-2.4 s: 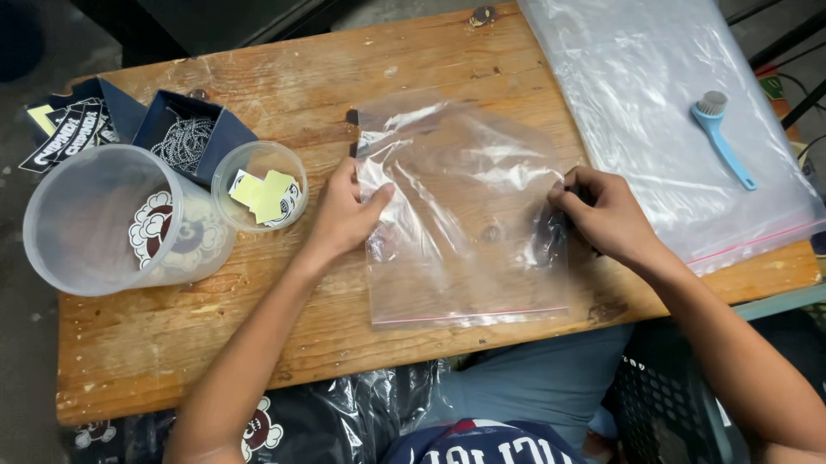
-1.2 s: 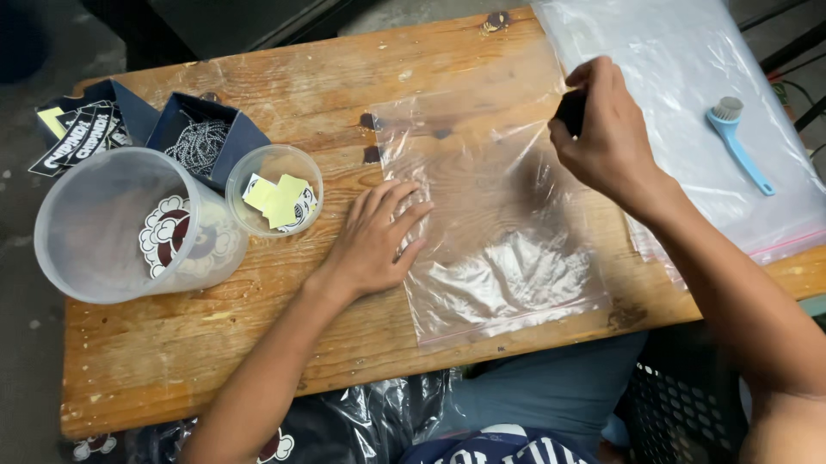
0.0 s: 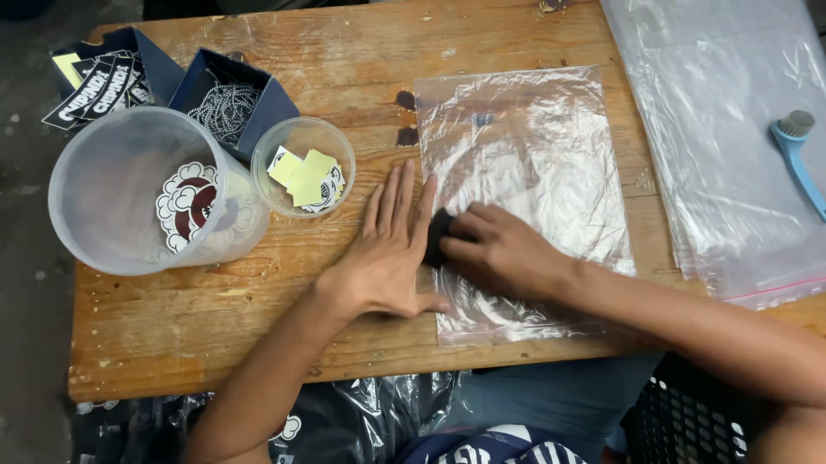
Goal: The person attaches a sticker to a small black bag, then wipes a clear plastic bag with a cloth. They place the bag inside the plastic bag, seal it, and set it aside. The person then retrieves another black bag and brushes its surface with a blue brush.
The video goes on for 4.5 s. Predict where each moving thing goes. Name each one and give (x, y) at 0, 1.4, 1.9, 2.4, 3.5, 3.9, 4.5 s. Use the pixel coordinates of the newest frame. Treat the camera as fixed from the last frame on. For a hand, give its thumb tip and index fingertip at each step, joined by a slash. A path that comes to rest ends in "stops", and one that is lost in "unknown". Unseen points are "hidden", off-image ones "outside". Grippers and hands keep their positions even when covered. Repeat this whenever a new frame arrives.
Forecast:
clear plastic zip bag: (523, 204) (514, 208) (515, 206) (519, 207) (524, 207) (524, 212) (516, 187)
black wiping cloth: (438, 238) (493, 237) (491, 275) (543, 300) (411, 149) (531, 76) (719, 78)
left hand: (450, 315)/(433, 179) (462, 309)/(472, 206) (462, 316)/(496, 225) (465, 316)/(496, 229) (458, 276)/(419, 169) (472, 292)/(474, 264) (502, 298)/(494, 292)
right hand: (452, 262)/(446, 246) (514, 260)/(508, 244) (516, 301)/(509, 288) (567, 344)/(561, 323) (430, 158)/(417, 146) (558, 72)/(542, 58) (543, 309)/(553, 287)

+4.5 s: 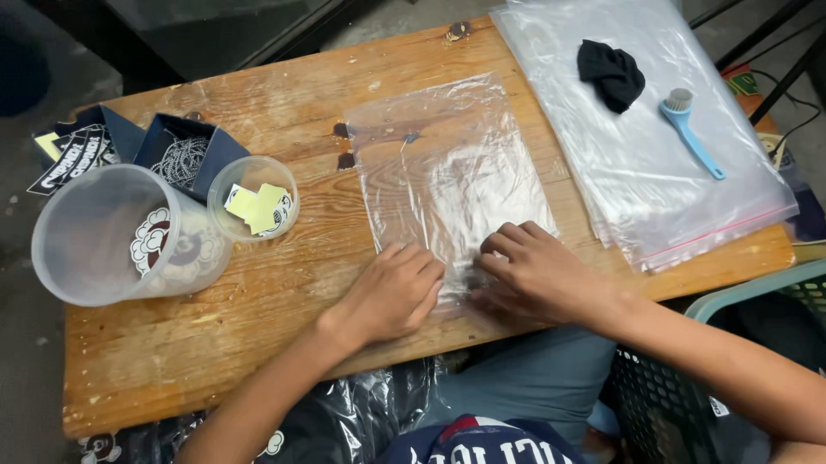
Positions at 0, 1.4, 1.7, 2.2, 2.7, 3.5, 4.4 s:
clear plastic zip bag: (449, 191) (426, 159) stops
small black bag with skull tag: hidden (701, 424) (688, 421) (735, 434) outside (502, 317) (440, 283)
left hand: (439, 287)/(434, 283) (780, 404)/(762, 389) (703, 378)/(700, 357) (703, 360)/(681, 318) outside (455, 274)/(435, 244) (464, 239)/(445, 235)
right hand: (479, 292)/(484, 271) (776, 421)/(797, 426) (716, 420)/(747, 414) (808, 428)/(793, 409) outside (574, 348)/(579, 290) (448, 328)/(472, 246)

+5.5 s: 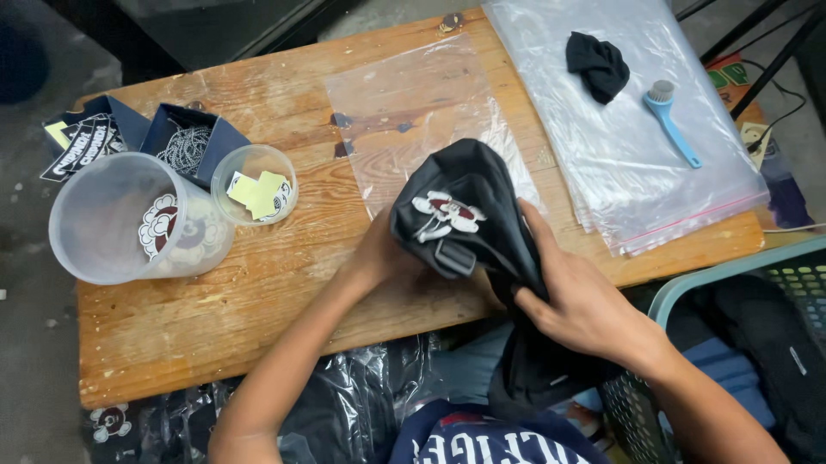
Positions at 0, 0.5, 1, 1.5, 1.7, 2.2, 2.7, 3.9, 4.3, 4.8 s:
clear plastic zip bag: (423, 122) (398, 110) (404, 110) (406, 107) (408, 111) (432, 114) (429, 117) (439, 117) stops
small black bag with skull tag: (503, 264) (522, 264) (493, 222) (461, 224) (451, 223) (442, 204) (440, 151) (441, 116) stops
left hand: (438, 234)/(436, 230) (438, 183)/(439, 188) (462, 173)/(461, 180) (441, 258)/(430, 204) (431, 246)/(418, 215) (408, 329)/(409, 205) (416, 256)/(410, 208) (411, 222)/(393, 202) (414, 217)/(393, 195) (399, 216)/(382, 202)
right hand: (519, 293)/(518, 203) (538, 285)/(535, 195) (488, 231)/(507, 162) (506, 191)/(511, 133) (481, 233)/(510, 151) (506, 297)/(513, 184) (508, 220)/(514, 180) (515, 209)/(523, 185) (521, 211)/(522, 187) (524, 203)/(525, 184)

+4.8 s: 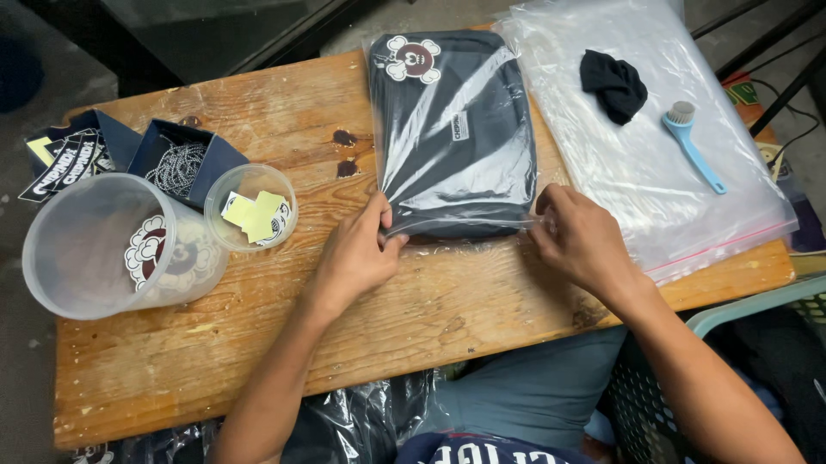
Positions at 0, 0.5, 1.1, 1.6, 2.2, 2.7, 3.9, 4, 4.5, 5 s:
small square black-and-white sticker: hidden hidden hidden hidden hidden (251, 202) (433, 175) stops
left hand: (405, 243)/(387, 228) (399, 257)/(390, 214) (407, 245)/(404, 234) (367, 288)/(359, 270) (210, 280)/(216, 263) (222, 265)/(226, 253) (437, 256)/(440, 231) (442, 269)/(437, 227) (454, 243)/(423, 233) (452, 235)/(426, 239)
right hand: (538, 229)/(539, 210) (513, 256)/(528, 219) (525, 234)/(534, 214) (499, 263)/(504, 251) (269, 240)/(262, 220) (264, 192)/(239, 177) (438, 299)/(455, 222) (476, 313)/(477, 280) (568, 246)/(560, 232) (562, 223)/(564, 233)

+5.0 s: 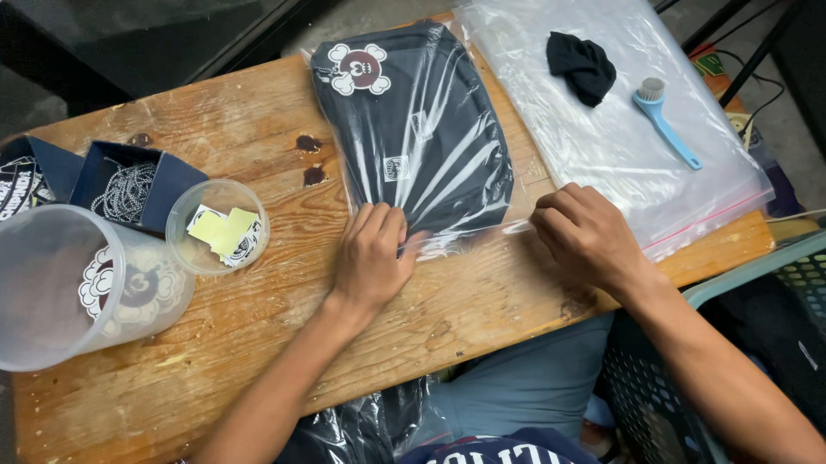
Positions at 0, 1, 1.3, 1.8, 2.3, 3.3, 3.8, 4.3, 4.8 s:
left hand: (427, 235)/(400, 243) (463, 245)/(469, 223) (454, 245)/(462, 219) (460, 244)/(461, 229) (460, 247)/(459, 228) (460, 247)/(460, 227) (463, 249)/(459, 229) (464, 250)/(463, 230) (457, 227)/(458, 255)
right hand: (538, 213)/(541, 223) (538, 228)/(544, 233) (547, 222)/(552, 234) (538, 229)/(545, 236) (543, 231)/(545, 230) (536, 231)/(544, 238) (522, 234)/(533, 240) stops

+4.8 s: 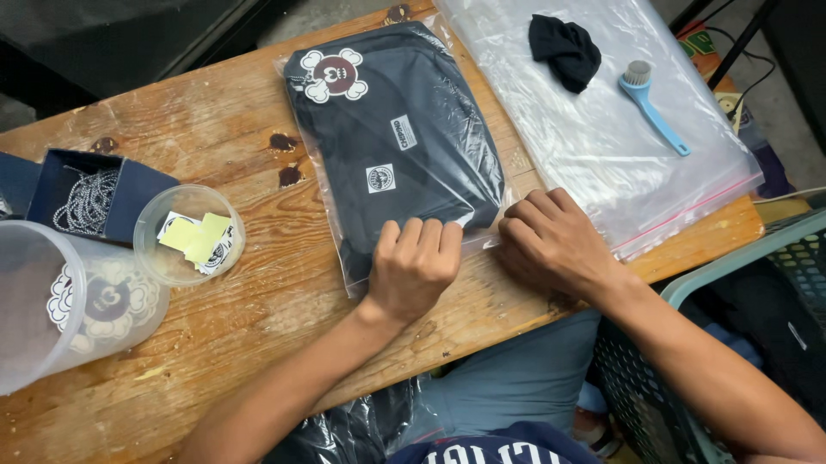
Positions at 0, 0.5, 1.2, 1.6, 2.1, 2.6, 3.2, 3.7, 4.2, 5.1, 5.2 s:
left hand: (436, 227)/(438, 255) (472, 295)/(464, 251) (477, 286)/(459, 219) stops
right hand: (503, 233)/(511, 232) (502, 232)/(511, 229) (495, 236)/(515, 239) (493, 237)/(507, 241) (493, 233)/(512, 239) (495, 239)/(509, 242) (498, 234)/(512, 239) (490, 233)/(499, 238) (492, 236)/(506, 239) (490, 236)/(498, 243) (489, 234)/(504, 242)

